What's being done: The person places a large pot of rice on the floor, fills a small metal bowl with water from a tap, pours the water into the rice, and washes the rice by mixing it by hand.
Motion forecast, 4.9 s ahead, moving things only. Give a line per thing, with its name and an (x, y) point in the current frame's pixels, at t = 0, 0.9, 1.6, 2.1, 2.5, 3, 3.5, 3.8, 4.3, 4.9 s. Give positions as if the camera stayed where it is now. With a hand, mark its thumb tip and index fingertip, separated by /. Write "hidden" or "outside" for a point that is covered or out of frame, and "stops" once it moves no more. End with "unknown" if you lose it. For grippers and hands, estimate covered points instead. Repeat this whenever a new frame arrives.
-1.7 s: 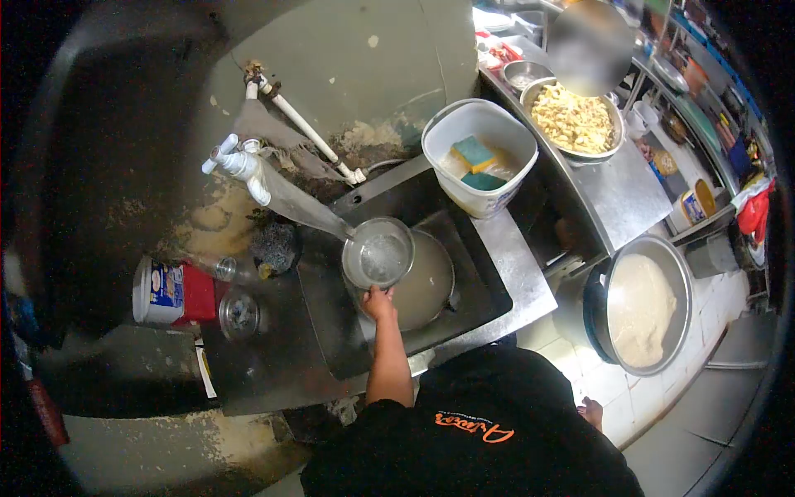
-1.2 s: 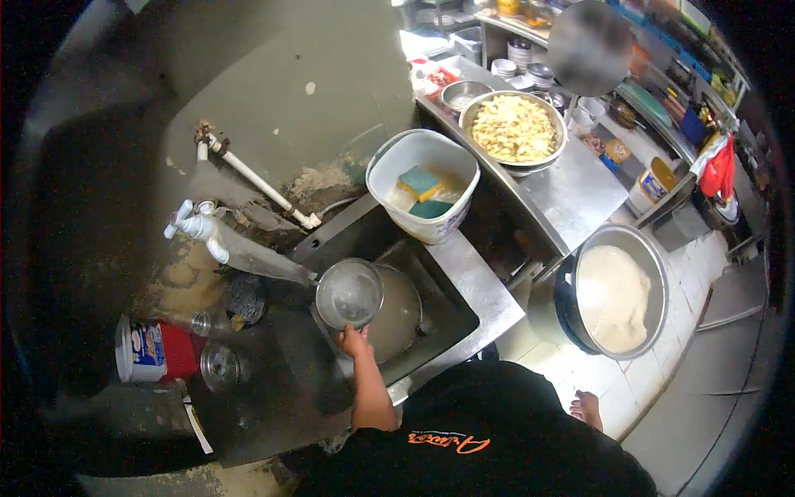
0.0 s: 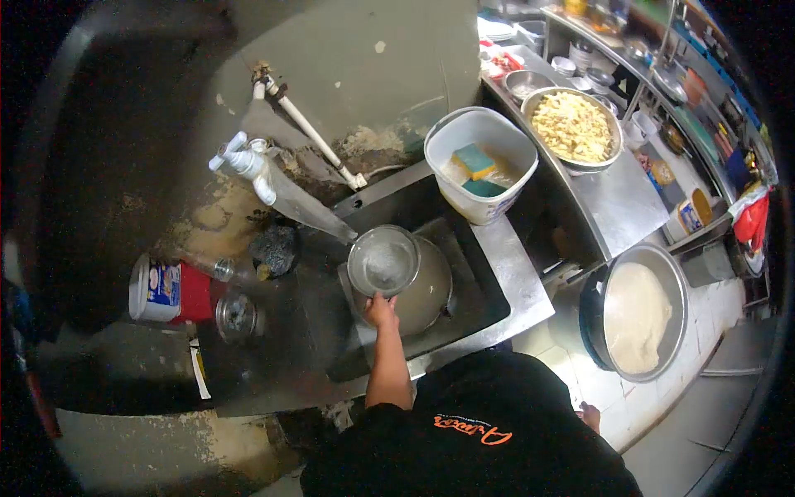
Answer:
small metal bowl: (384, 261) (385, 263) (383, 261) (409, 283) (548, 327) (665, 329) (729, 304) (602, 260) (391, 293) (384, 266)
left hand: (377, 292)/(374, 291) (379, 293)/(377, 290) (374, 293)/(374, 293) (396, 319)/(392, 316) (521, 362)/(519, 357) (652, 331)/(646, 328) (713, 305)/(713, 298) (571, 317)/(571, 319) (391, 321)/(386, 320) (384, 294)/(381, 293)
right hand: (582, 403)/(580, 404) (583, 404)/(581, 406) (578, 435)/(576, 438) (611, 375)/(609, 374) (644, 320)/(634, 318) (654, 328)/(646, 325) (651, 336)/(648, 338) (644, 368)/(648, 363) (621, 377)/(625, 379) (619, 374)/(623, 377)

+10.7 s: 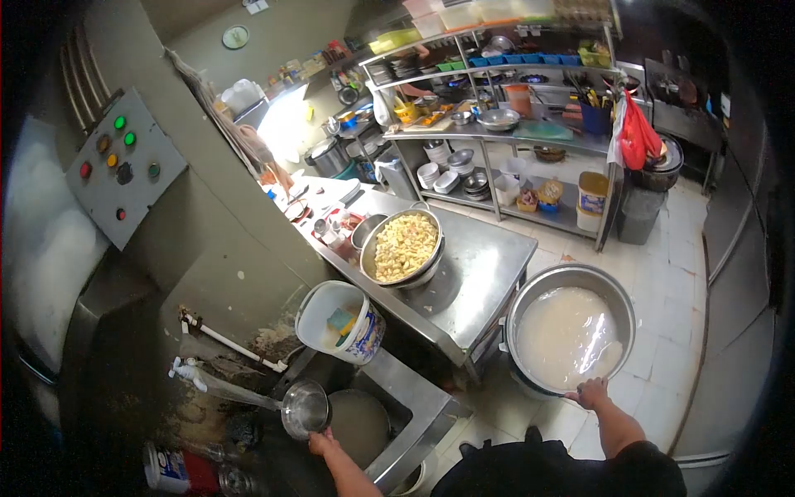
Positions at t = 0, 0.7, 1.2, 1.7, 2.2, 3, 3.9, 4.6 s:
right hand: (567, 396)/(581, 392) (568, 396)/(582, 393) (568, 395)/(582, 390) (570, 394)/(580, 391) (531, 402)/(520, 352) (470, 485)/(442, 437) (460, 488)/(432, 444) (478, 467)/(451, 425)

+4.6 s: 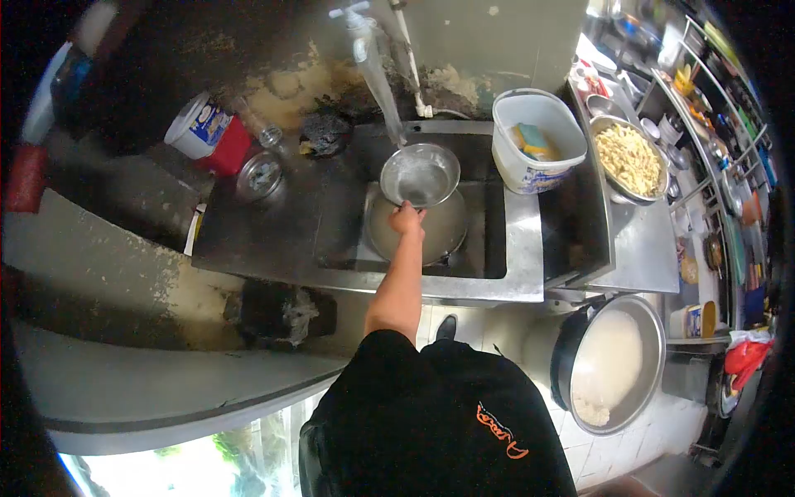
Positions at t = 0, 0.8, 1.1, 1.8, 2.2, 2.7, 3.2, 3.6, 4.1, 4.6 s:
small metal bowl: (420, 176) (420, 182) (422, 182) (539, 305) (614, 383) (653, 405) (647, 301) (473, 229) (408, 184) (409, 177)
left hand: (407, 201)/(406, 200) (407, 207)/(403, 205) (407, 209)/(405, 207) (503, 317)/(503, 315) (597, 372)/(594, 372) (643, 394)/(642, 392) (626, 308)/(624, 305) (440, 260)/(440, 252) (384, 197)/(386, 197) (384, 194)/(388, 194)
right hand: (651, 460)/(689, 413) (556, 425)/(561, 420) (565, 420)/(568, 416) (608, 369)/(597, 361) (613, 401)/(608, 397) (608, 415)/(610, 417) (597, 341)/(591, 343) (592, 397)/(590, 400) (637, 211)/(647, 199) (325, 18)/(352, 4)

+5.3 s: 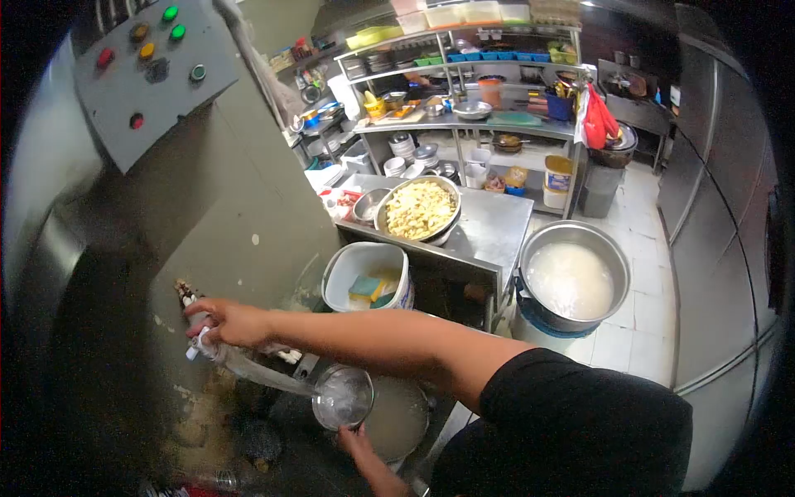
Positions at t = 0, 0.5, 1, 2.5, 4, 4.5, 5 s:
small metal bowl: (343, 396) (347, 397) (337, 397) (347, 403) (360, 404) stops
left hand: (342, 423)/(342, 419) (342, 418)/(342, 417) (333, 426)/(334, 426) (340, 436)/(349, 438) (355, 433)/(357, 430) stops
right hand: (204, 338)/(188, 322) (483, 353)/(483, 346) (604, 418)/(605, 422) (578, 393)/(578, 395) stops

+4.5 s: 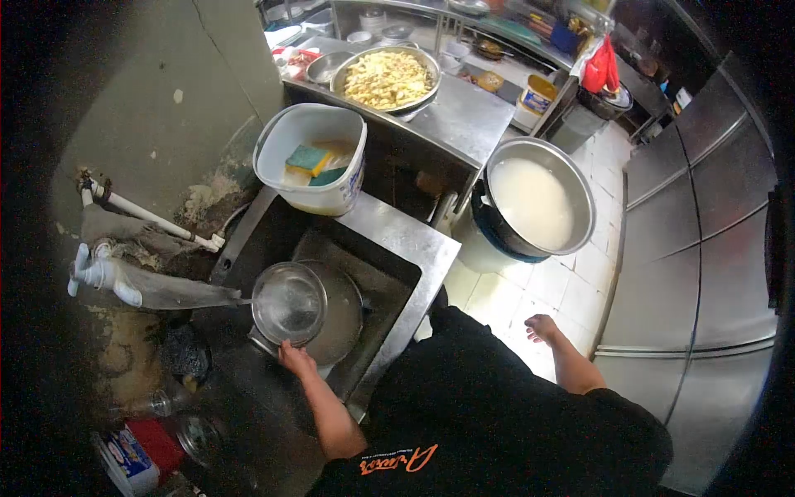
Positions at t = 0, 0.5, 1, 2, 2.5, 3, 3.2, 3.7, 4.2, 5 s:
small metal bowl: (288, 304) (292, 304) (295, 304) (296, 305) (300, 306) (298, 307) (298, 308) (293, 308) (285, 310) (485, 260)
left hand: (285, 340)/(283, 337) (288, 340)/(289, 338) (290, 340)/(291, 338) (293, 340)/(294, 340) (297, 340)/(295, 337) (296, 343)/(296, 340) (294, 342)/(293, 341) (290, 343)/(288, 340) (284, 347)/(281, 344) (466, 297)/(470, 303)
right hand: (526, 322)/(527, 325) (528, 324)/(527, 325) (528, 321)/(527, 321) (528, 324)/(527, 324) (529, 324)/(528, 325) (529, 324)/(528, 324) (529, 323)/(528, 324) (530, 329)/(529, 329) (527, 326)/(525, 327) (539, 216)/(523, 218)

